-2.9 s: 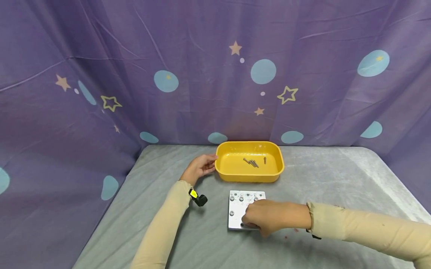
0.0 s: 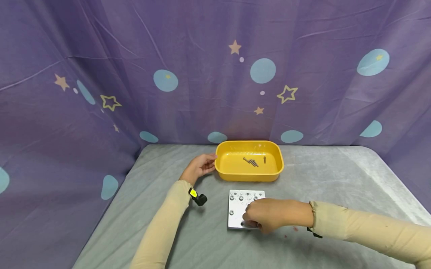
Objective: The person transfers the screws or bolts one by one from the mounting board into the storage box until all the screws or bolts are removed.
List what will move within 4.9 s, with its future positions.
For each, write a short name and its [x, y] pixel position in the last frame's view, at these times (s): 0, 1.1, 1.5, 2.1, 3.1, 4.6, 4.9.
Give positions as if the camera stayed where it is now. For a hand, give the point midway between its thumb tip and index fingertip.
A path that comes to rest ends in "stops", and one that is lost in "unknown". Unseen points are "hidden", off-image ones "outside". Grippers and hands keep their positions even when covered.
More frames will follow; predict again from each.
small dark metal screw: hidden hidden hidden hidden [240, 185] [237, 144] [236, 141]
right hand: [253, 226] [254, 226] [255, 223] [252, 218] [238, 185] [233, 143] [234, 141]

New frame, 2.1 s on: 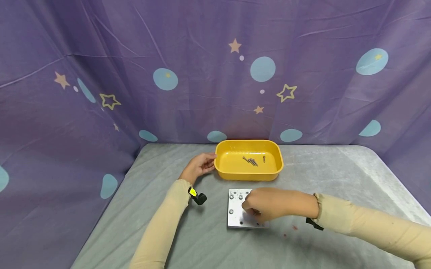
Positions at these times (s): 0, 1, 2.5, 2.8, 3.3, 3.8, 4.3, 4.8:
small dark metal screw: hidden [240, 184] [237, 142] [235, 139] [237, 141] [237, 146] [237, 150] [236, 152]
right hand: [252, 217] [238, 184] [233, 142] [233, 140] [233, 139] [233, 144] [232, 147] [230, 150]

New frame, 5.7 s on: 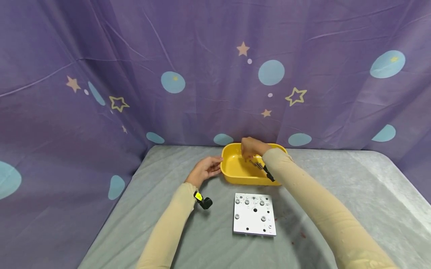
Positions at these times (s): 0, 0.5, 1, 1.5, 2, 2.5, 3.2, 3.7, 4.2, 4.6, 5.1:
right hand: [241, 158] [241, 160] [242, 160] [243, 159] [242, 156] [244, 161] [256, 195] [262, 222] [268, 232] [269, 231] [267, 228]

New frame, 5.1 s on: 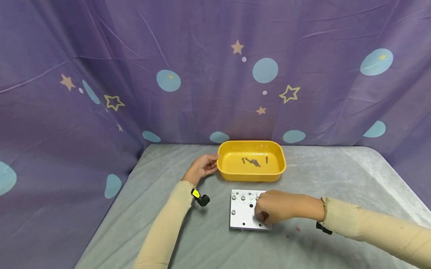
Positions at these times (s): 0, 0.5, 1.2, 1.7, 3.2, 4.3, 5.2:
right hand: [262, 223] [263, 223] [262, 221] [263, 220] [263, 222] [262, 207] [255, 171]

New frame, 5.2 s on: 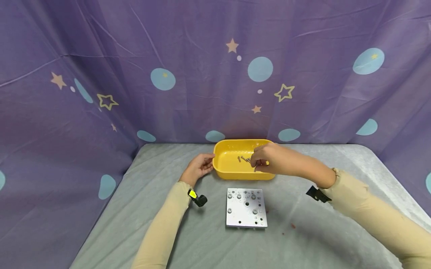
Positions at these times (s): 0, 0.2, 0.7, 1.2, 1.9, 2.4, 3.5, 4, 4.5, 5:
slim metal screw: [255, 170] [252, 160] [252, 149] [255, 143] [255, 144] [258, 147] [257, 153] [257, 155] [256, 158] [257, 160]
right hand: [251, 170] [250, 162] [246, 148] [249, 141] [248, 143] [250, 145] [250, 150] [251, 152] [251, 154] [251, 156]

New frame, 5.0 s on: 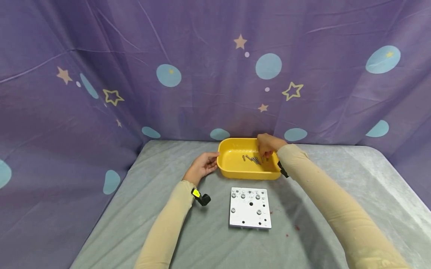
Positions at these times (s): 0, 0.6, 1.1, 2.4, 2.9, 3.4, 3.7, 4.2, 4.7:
left hand: [214, 155] [214, 154] [214, 154] [214, 154] [215, 154] [212, 148] [218, 139] [231, 150] [235, 159]
right hand: [256, 155] [256, 155] [256, 156] [257, 156] [257, 154] [257, 146] [258, 142] [257, 152] [253, 161]

